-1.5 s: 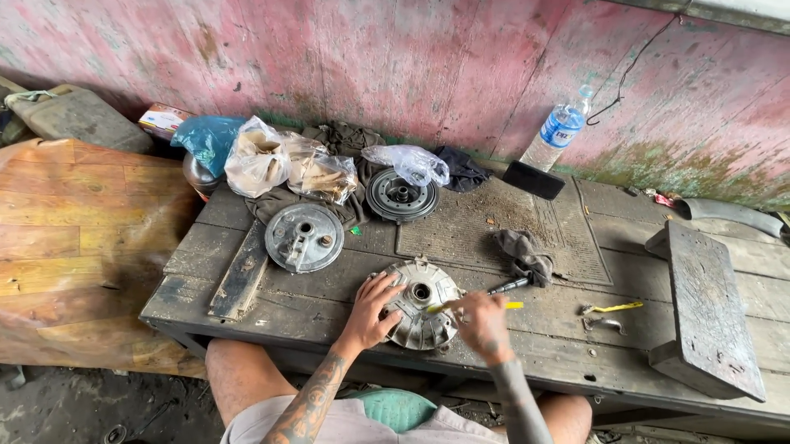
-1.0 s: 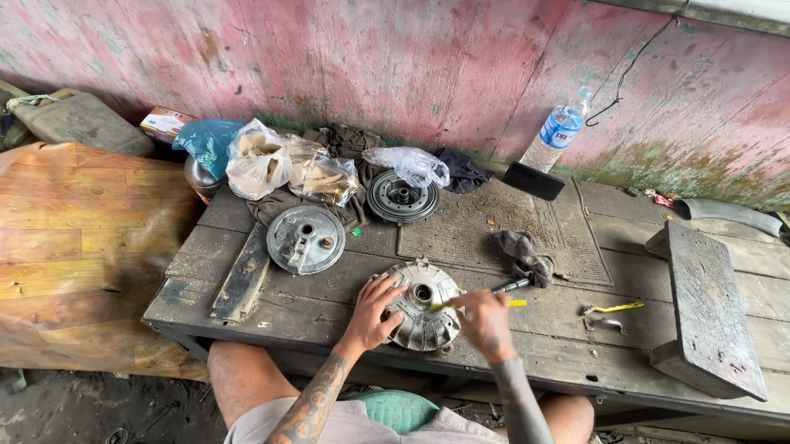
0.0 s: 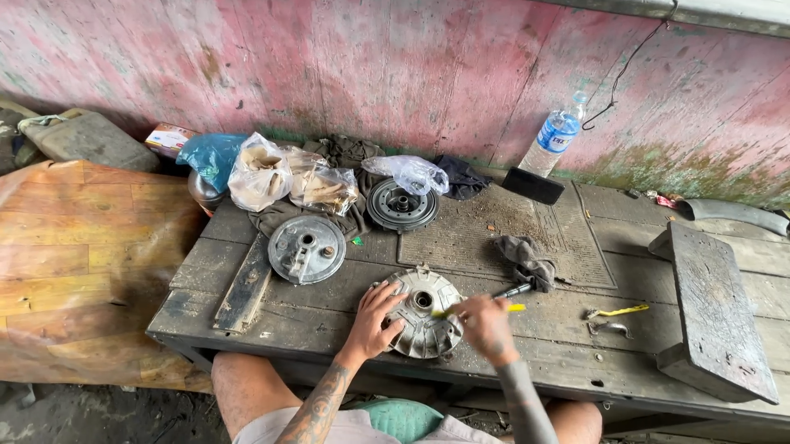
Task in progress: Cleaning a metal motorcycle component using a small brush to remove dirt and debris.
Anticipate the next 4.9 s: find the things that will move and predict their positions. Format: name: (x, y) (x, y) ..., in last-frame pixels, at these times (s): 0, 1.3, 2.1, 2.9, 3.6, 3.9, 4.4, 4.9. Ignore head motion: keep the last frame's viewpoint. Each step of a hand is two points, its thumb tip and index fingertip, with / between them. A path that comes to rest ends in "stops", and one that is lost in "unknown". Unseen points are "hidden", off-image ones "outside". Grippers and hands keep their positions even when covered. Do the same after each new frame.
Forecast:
small yellow-handled brush: (479, 310) (504, 315) (494, 337) (487, 324) (519, 366) (473, 377) (467, 401) (481, 378)
right hand: (457, 316)/(450, 311) (483, 319)/(478, 308) (470, 343)/(465, 344) (475, 336)/(465, 337) (496, 366)/(492, 359) (469, 373)/(462, 367) (461, 399)/(459, 392) (478, 377)/(475, 373)

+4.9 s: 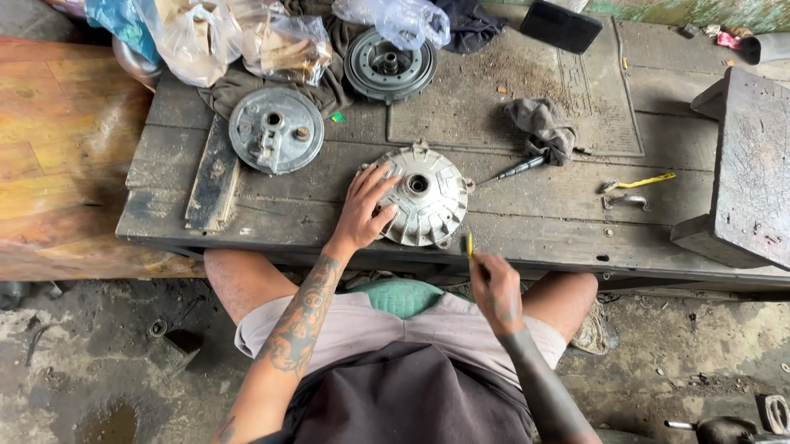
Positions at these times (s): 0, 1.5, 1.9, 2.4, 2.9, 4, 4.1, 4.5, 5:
small yellow-handled brush: (476, 264) (522, 263) (506, 255) (489, 240) (503, 233) (484, 267) (492, 287) (481, 272) (480, 266)
round finned silver metal cover: (417, 195) (404, 204) (405, 208) (407, 204) (407, 207) (407, 209) (408, 209) (408, 206) (419, 194)
left hand: (398, 207)/(401, 178) (386, 217)/(389, 185) (386, 221)/(390, 188) (387, 217)/(391, 184) (389, 219)/(393, 186) (386, 223)/(390, 189) (386, 223)/(389, 190) (387, 220)/(390, 186) (397, 207)/(402, 177)
right hand: (473, 264)/(470, 260) (502, 249)/(502, 250) (480, 256)/(475, 251) (461, 241)/(461, 244) (471, 236)/(471, 241) (463, 259)/(458, 255) (466, 287)/(461, 287) (466, 272)/(462, 269) (474, 265)/(471, 262)

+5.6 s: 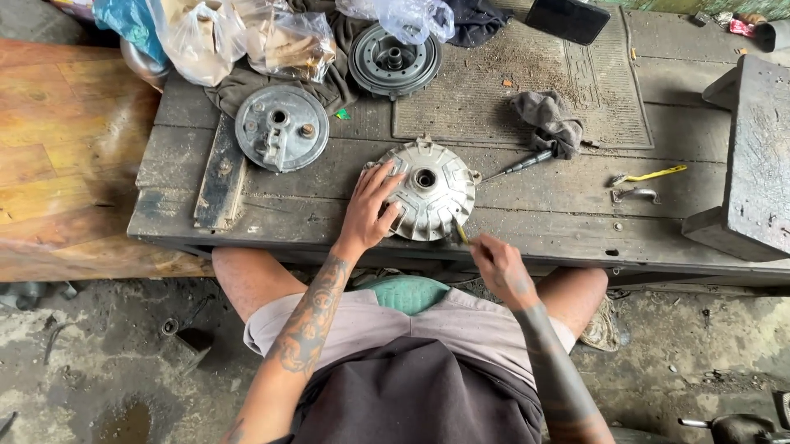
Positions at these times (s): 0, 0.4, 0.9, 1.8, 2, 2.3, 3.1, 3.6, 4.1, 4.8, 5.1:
small yellow-handled brush: (479, 250) (523, 237) (511, 239) (525, 231) (508, 242) (493, 254) (524, 250) (534, 237) (504, 185) (491, 192) (488, 197)
left hand: (401, 203)/(406, 174) (400, 205)/(403, 174) (402, 206)/(404, 175) (402, 205)/(405, 175) (403, 205)/(406, 177) (402, 205)/(405, 177) (400, 203)/(404, 175) (383, 186)/(376, 165) (428, 211)/(413, 168) stops
right hand: (477, 255)/(471, 251) (498, 236)/(493, 229) (488, 240)/(485, 235) (505, 228)/(500, 222) (488, 241)/(479, 239) (480, 251)/(474, 249) (499, 253)/(496, 244) (523, 235)/(520, 226) (488, 206)/(479, 201) (475, 213)/(468, 208) (469, 219)/(464, 215)

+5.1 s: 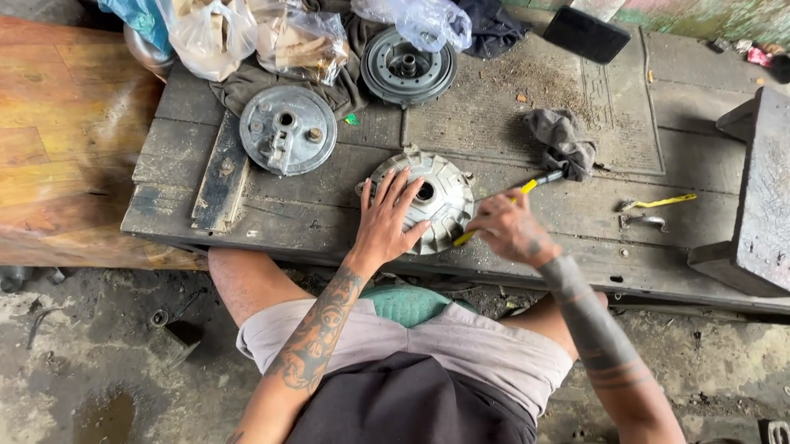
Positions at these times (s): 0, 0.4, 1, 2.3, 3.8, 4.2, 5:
small yellow-handled brush: (496, 212) (496, 220) (542, 227) (476, 277) (495, 218) (494, 224) (489, 268)
round finned silver metal cover: (421, 202) (421, 202) (420, 201) (421, 206) (417, 211) (415, 215) (402, 223)
left hand: (430, 224)/(422, 180) (428, 224)/(422, 180) (426, 222)/(421, 178) (426, 225)/(423, 183) (423, 228)/(421, 184) (423, 231)/(419, 187) (465, 282)/(461, 271)
right hand: (475, 234)/(470, 229) (475, 238)/(472, 234) (516, 230)/(513, 226) (467, 274)/(467, 264) (473, 236)/(468, 232) (473, 243)/(470, 237) (480, 273)/(471, 260)

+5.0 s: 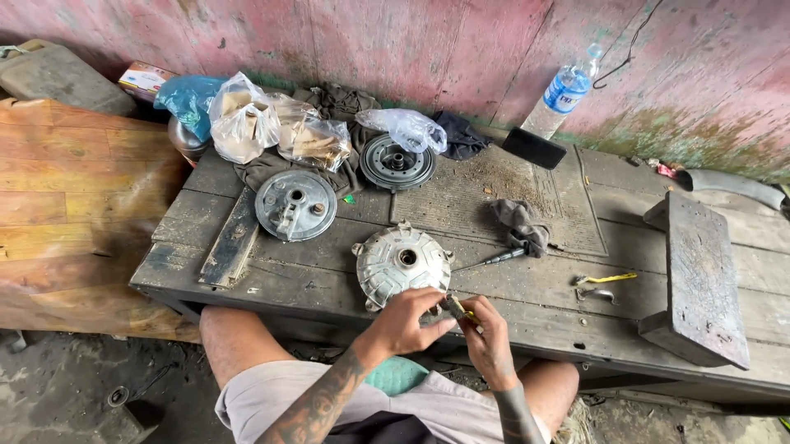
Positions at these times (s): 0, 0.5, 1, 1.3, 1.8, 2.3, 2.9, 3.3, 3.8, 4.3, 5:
small yellow-handled brush: (469, 317) (458, 326) (456, 328) (464, 330) (456, 329) (463, 297) (456, 298) (476, 287) (460, 295) (468, 293) (469, 294)
round finned silver metal cover: (404, 268) (404, 268) (404, 268) (404, 268) (404, 268) (395, 271) (401, 269) (405, 269) (407, 268) (405, 268) (415, 256)
left hand: (450, 322)/(446, 315) (435, 322)/(432, 311) (433, 332)/(428, 334) (444, 329)/(426, 333) (427, 335)/(423, 332) (402, 281)/(389, 250) (405, 280)/(392, 251) (409, 282)/(397, 250) (410, 282)/(397, 251) (408, 281)/(395, 250) (416, 272)/(402, 240)
right hand: (462, 322)/(454, 309) (449, 329)/(451, 328) (459, 335)/(465, 334) (469, 334)/(468, 336) (465, 332)/(468, 336) (458, 304)/(468, 296) (444, 307)/(457, 298) (462, 293)/(474, 287) (444, 302)/(460, 298) (455, 295)/(471, 294) (459, 296)/(474, 293)

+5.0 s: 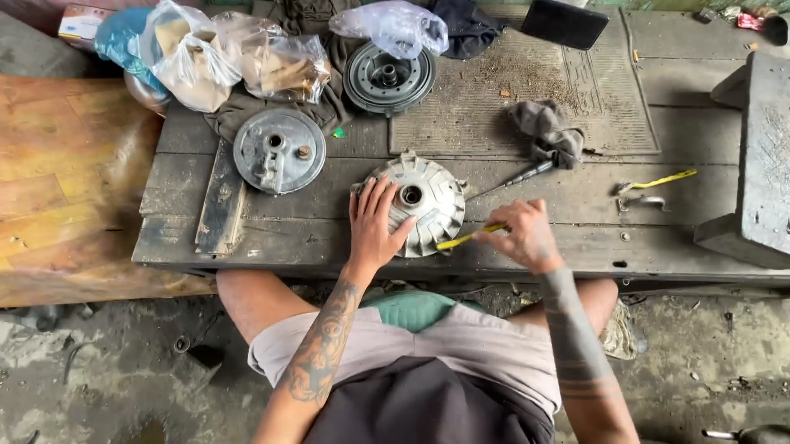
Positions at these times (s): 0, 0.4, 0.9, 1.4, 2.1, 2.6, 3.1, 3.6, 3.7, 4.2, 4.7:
small yellow-handled brush: (481, 232) (479, 234) (469, 228) (459, 231) (478, 231) (482, 234) (485, 310) (481, 313) (488, 283) (484, 317) (523, 260)
left hand: (418, 218)/(398, 184) (418, 219)/(399, 187) (417, 222)/(400, 189) (417, 221)/(399, 187) (416, 219)/(399, 187) (416, 221)/(399, 186) (416, 223)/(398, 189) (411, 225)/(396, 191) (411, 225)/(396, 190) (417, 203)/(403, 184) (402, 209)/(405, 188)
right hand: (471, 236)/(487, 229) (467, 238)/(483, 233) (462, 228)/(476, 220) (444, 239)/(461, 229) (472, 234)/(485, 225) (471, 232)/(487, 233) (491, 324)/(491, 321) (487, 328)/(480, 301) (488, 296)/(488, 269) (490, 332)/(482, 307) (525, 264)/(515, 253)

